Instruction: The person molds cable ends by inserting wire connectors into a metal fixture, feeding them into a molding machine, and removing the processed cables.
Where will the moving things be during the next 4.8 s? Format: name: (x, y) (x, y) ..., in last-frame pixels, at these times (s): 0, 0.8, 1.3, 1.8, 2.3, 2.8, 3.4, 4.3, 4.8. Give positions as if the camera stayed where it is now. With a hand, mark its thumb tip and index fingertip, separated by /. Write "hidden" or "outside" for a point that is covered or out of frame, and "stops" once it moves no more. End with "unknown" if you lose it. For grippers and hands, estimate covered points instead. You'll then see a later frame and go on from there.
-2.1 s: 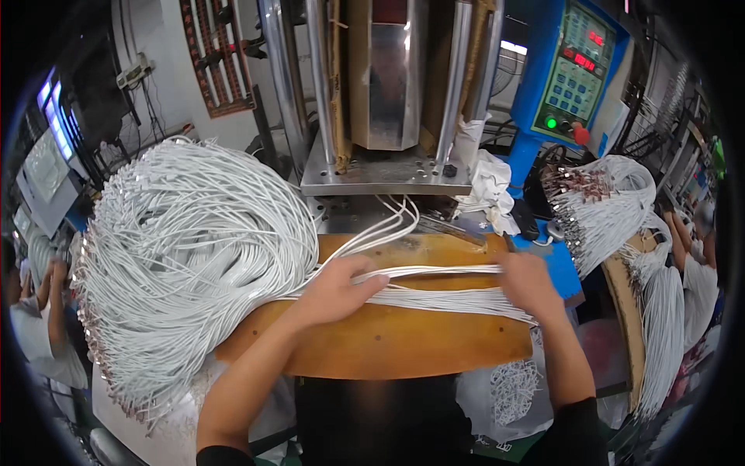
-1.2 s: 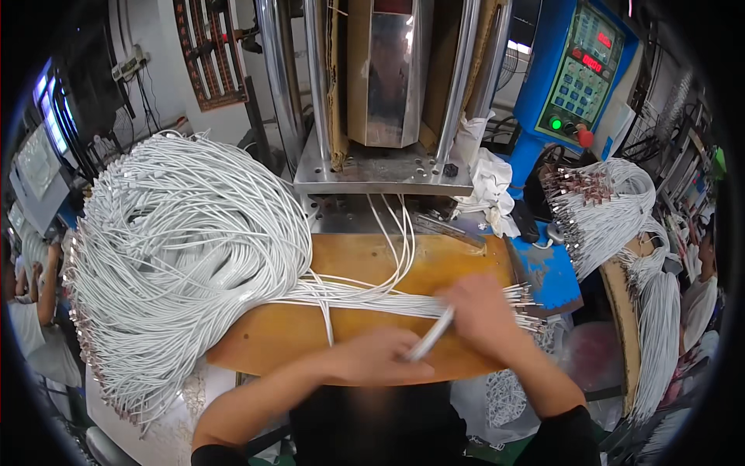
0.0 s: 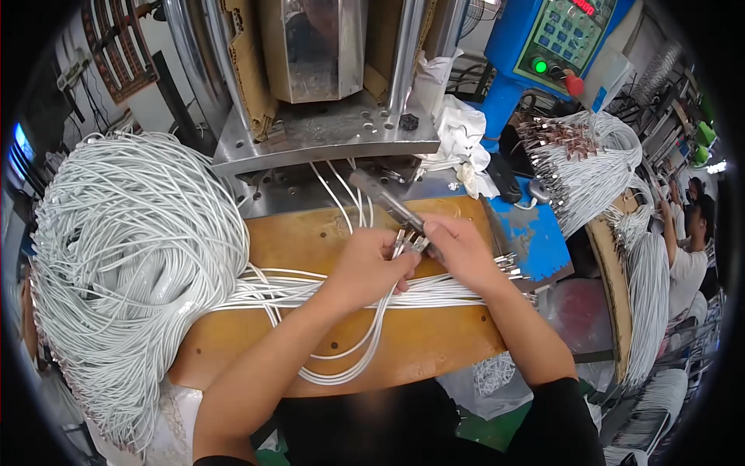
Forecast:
metal fixture bar: (398, 213) (388, 217) (389, 213) (399, 219) (393, 228) (427, 237) (439, 252) (439, 252) (424, 231)
metal fixture bar: hidden hidden hidden hidden hidden hidden hidden (388, 184) (409, 195)
bunch of white cables: (357, 214) (357, 214) (357, 214) (357, 214) (357, 214) (357, 214) (340, 202) (116, 233) hidden
bunch of white cables: (363, 355) (366, 355) (372, 353) (376, 351) (373, 356) (379, 348) (377, 356) (377, 356) (383, 346)
left hand: (415, 258)/(408, 270) (408, 246)/(407, 263) (397, 237)/(401, 251) (389, 241)/(393, 258) (378, 248)/(376, 262) (331, 233)/(328, 218) (348, 173)/(362, 173) (264, 264)/(253, 252) (416, 287)/(412, 250)
right hand: (424, 228)/(408, 224) (423, 233)/(408, 221) (421, 233)/(411, 224) (420, 246)/(417, 233) (415, 256)/(413, 239) (452, 257)/(453, 250) (369, 128)/(371, 111) (417, 194)/(419, 187) (459, 253)/(456, 245)

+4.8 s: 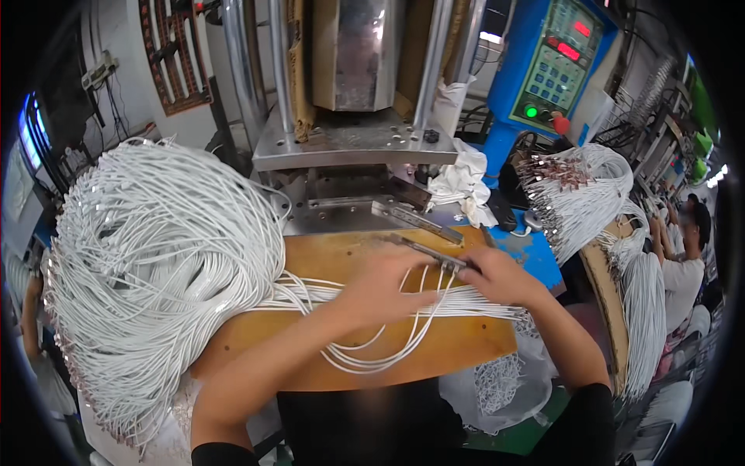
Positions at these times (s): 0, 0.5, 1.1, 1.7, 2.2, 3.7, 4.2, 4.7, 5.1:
bunch of white cables: (398, 347) (374, 267) (372, 258) (376, 246) stops
black smartphone: hidden hidden hidden hidden (519, 191) (507, 188) (530, 203) stops
left hand: (427, 297)/(424, 266) (386, 216)/(374, 219) (356, 194)/(350, 167) (296, 382)/(291, 335) (275, 382)/(275, 347) (413, 333)/(412, 291) (407, 326)/(404, 284) stops
right hand: (462, 272)/(460, 267) (398, 159)/(394, 150) (371, 194)/(364, 177) (443, 359)/(435, 316) (455, 365)/(444, 328) (500, 191)/(517, 177) (526, 230)/(552, 201) stops

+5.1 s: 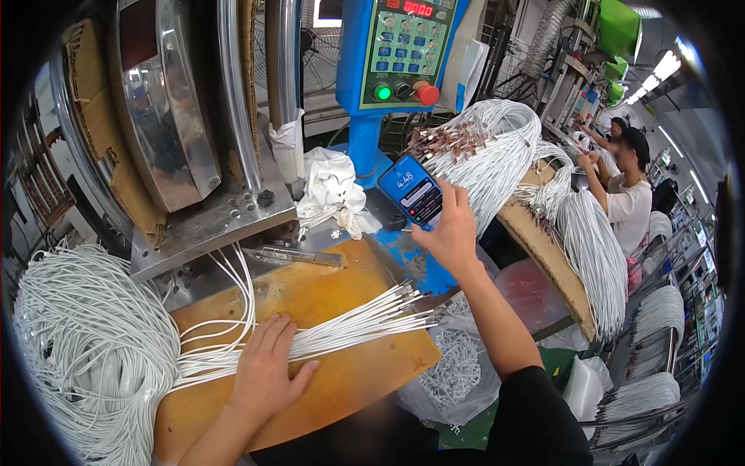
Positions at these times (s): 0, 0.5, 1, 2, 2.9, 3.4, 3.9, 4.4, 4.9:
metal fixture bar: (297, 256) (297, 256) (297, 256) (295, 256) (287, 276) (291, 278) (295, 289) (296, 296) (303, 284)
bunch of white cables: hidden hidden (320, 337) (289, 417) (304, 417) (308, 407) (308, 406) (310, 408) (314, 399)
black smartphone: (413, 191) (403, 164) (399, 182) (393, 189) stops
left hand: (313, 365)/(290, 327) (310, 358)/(276, 320) (297, 359)/(289, 347) (301, 298)/(310, 314) (311, 320)/(314, 313) (304, 312)/(308, 320) (299, 308)/(303, 325) (304, 314)/(304, 331) (282, 307)/(289, 317)
right hand: (420, 224)/(441, 182) (400, 176)/(420, 159) (393, 186)/(406, 187) (330, 283)/(308, 261) (314, 282)/(305, 282) (316, 280)/(305, 278) (319, 303)/(314, 292) (317, 313)/(312, 296) (325, 301)/(320, 291)

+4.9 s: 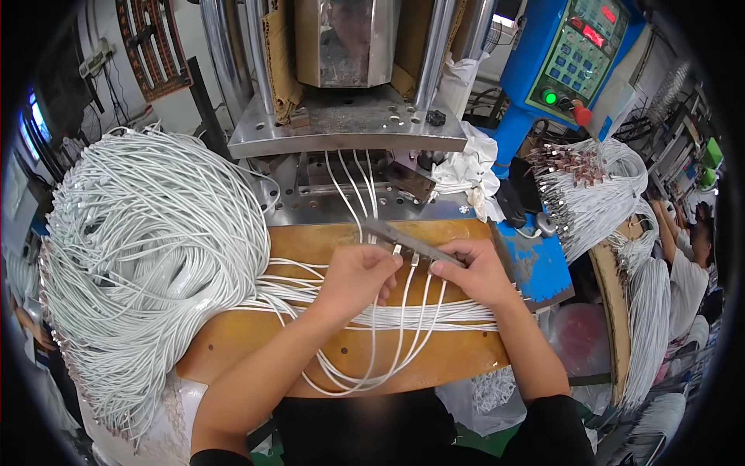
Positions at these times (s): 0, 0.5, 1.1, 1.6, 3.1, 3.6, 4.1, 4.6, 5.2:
metal fixture bar: (414, 245) (429, 252) (440, 264) (440, 264) hidden hidden hidden hidden hidden
bunch of white cables: (365, 212) (363, 224) (353, 226) (259, 202) hidden hidden hidden hidden hidden
bunch of white cables: (391, 362) (388, 357) (387, 365) (387, 365) (373, 255) (371, 246) (373, 242) (371, 236) (371, 236)
left hand: (397, 260)/(398, 273) (366, 236)/(357, 217) (365, 183)/(377, 187) (218, 232)/(225, 236) (368, 198)/(362, 194) (336, 176)/(340, 158) (326, 178)/(328, 156) (319, 315)/(309, 271) (264, 382)/(268, 347)
right hand: (435, 269)/(433, 257) (454, 253)/(460, 246) (389, 147)/(394, 133) (425, 209)/(439, 214) (405, 144)/(408, 133) (363, 176)/(354, 156) (372, 177)/(364, 157) (411, 303)/(401, 253) (457, 367)/(447, 328)

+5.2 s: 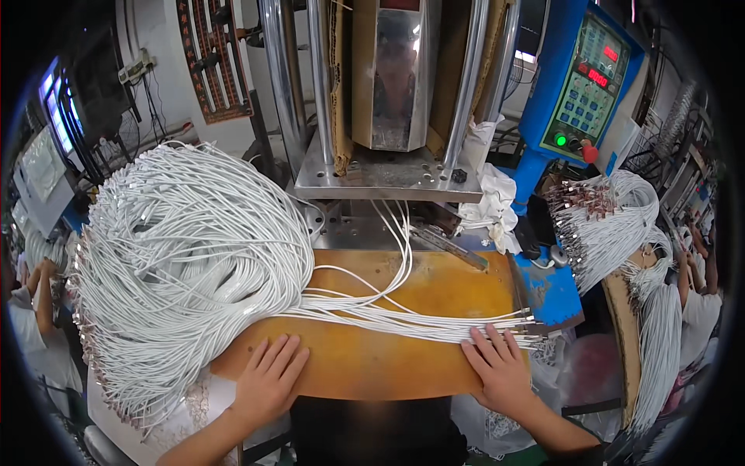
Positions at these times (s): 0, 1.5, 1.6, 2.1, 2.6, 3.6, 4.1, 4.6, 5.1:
metal fixture bar: (451, 248) (451, 248) (451, 248) (451, 248) (453, 246) (432, 261) (438, 267) (445, 262) (446, 263)
bunch of white cables: hidden (446, 306) (449, 308) (418, 391) (394, 375) (402, 380) (406, 380) (410, 373) (412, 374)
left hand: (293, 388)/(303, 355) (388, 309)/(378, 304) (389, 310)/(379, 305) (452, 373)/(442, 378) (452, 280)/(445, 298) (441, 291)/(441, 302) (439, 289)/(433, 299) (414, 246)/(424, 268) (427, 279)/(430, 291)
right hand: (473, 384)/(466, 346) (495, 310)/(497, 301) (486, 316)/(486, 302) (460, 335)/(448, 323) (474, 268)/(464, 251) (454, 280)/(445, 273) (452, 290)/(449, 281) (461, 285)/(457, 279) (460, 284)/(457, 276)

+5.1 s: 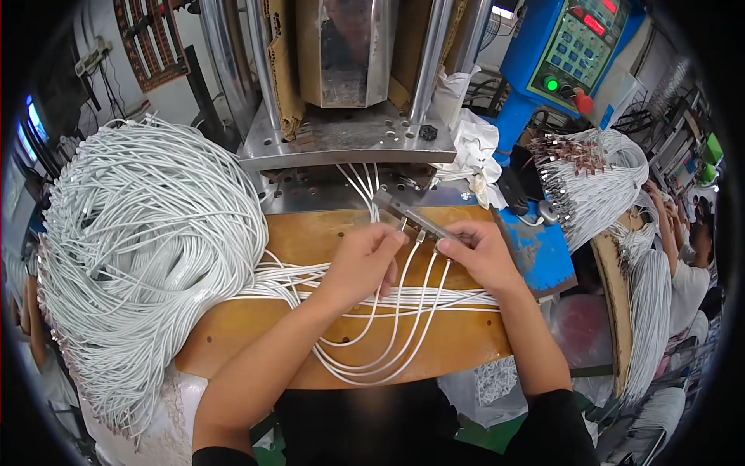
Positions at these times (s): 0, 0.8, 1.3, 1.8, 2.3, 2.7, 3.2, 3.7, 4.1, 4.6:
metal fixture bar: (421, 221) (437, 254) stops
metal fixture bar: hidden hidden hidden hidden hidden hidden hidden hidden (398, 191) (419, 198)
bunch of white cables: (371, 204) (371, 204) (371, 204) (371, 204) (371, 204) (371, 204) (371, 223) (372, 216) (346, 263) (218, 230)
gray earbud case with strap: (547, 212) (547, 212) (549, 228) (522, 223) (523, 222) (553, 233) (546, 245) stops
white plastic molding runner: hidden hidden hidden hidden hidden hidden hidden hidden (404, 202) (465, 244)
left hand: (400, 241)/(405, 254) (381, 235)/(381, 233) (510, 255)/(519, 225) (501, 242)/(491, 222) (497, 237)/(494, 222) (494, 244)/(492, 210) (372, 186)/(378, 186) (374, 162)/(382, 168) (339, 297)/(340, 297) (312, 259)/(304, 243)
right hand: (439, 245)/(435, 236) (485, 231)/(493, 219) (541, 229)/(548, 216) (528, 209)/(522, 229) (512, 226)/(509, 215) (533, 246)/(538, 223) (444, 185)/(441, 160) (389, 132)/(396, 122) (412, 192)/(430, 196) (481, 241)/(480, 234)

